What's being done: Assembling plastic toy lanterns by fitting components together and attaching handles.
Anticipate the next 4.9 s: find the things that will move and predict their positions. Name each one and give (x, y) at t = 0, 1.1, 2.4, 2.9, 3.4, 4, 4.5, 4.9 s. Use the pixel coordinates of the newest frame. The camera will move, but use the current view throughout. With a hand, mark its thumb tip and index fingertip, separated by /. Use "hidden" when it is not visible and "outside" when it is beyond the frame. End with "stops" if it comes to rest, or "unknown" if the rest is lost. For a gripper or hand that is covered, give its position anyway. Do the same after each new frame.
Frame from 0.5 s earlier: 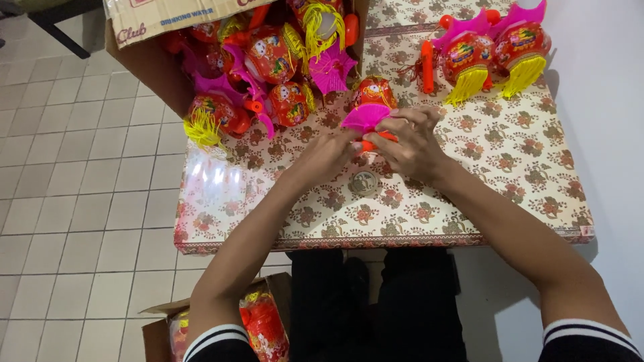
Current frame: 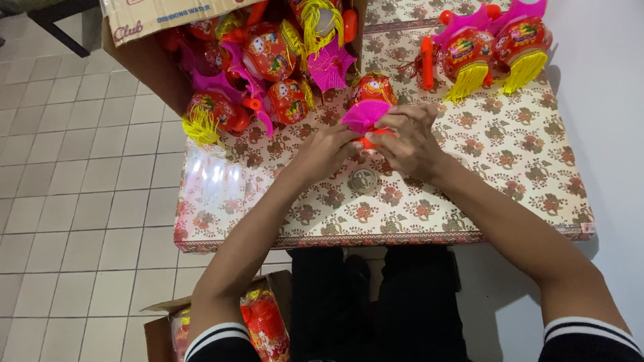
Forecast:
orange handle tube: (363, 143) (355, 150) (324, 140) (328, 126) (332, 120) (337, 124) (355, 136) (361, 139)
orange handle tip with string: (381, 135) (376, 144) (372, 142) (376, 148) (391, 139) (392, 140) (389, 133) (382, 139)
blue and white battery: hidden hidden hidden hidden (373, 142) (374, 179) stops
left hand: (361, 145)/(363, 139) (367, 160)/(364, 146) (328, 142)/(334, 140) (360, 147)/(361, 145) (346, 125)/(346, 116) (346, 130)/(346, 119) (355, 133)/(355, 133) (364, 142)/(365, 134)
right hand: (367, 143)/(374, 138) (370, 143)/(378, 150) (368, 166)/(367, 161) (364, 156)/(372, 144) (384, 150)/(384, 141) (382, 177)/(383, 163) (389, 146)/(383, 129) (381, 148)/(377, 133)

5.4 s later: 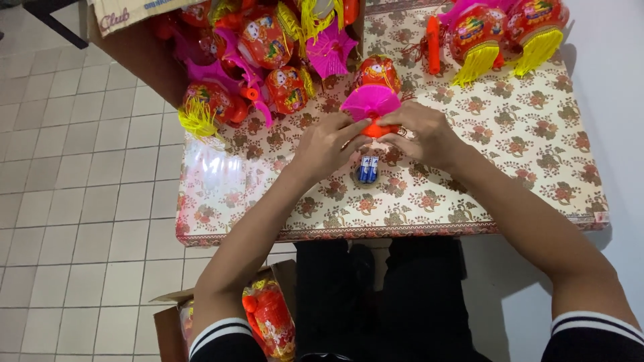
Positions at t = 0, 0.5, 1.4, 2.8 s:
red toy lantern with pink canopy: (373, 90) (373, 90) (373, 90) (372, 112)
orange handle tube: (365, 131) (358, 133) (359, 127) (331, 96)
orange handle tip with string: (385, 128) (383, 132) (389, 123) (350, 80)
left hand: (366, 140)/(367, 125) (369, 140)/(373, 123) (362, 143)/(356, 122) (335, 105)/(338, 93)
right hand: (381, 140)/(379, 127) (378, 138)/(378, 128) (382, 128)/(384, 116) (400, 120)/(391, 80)

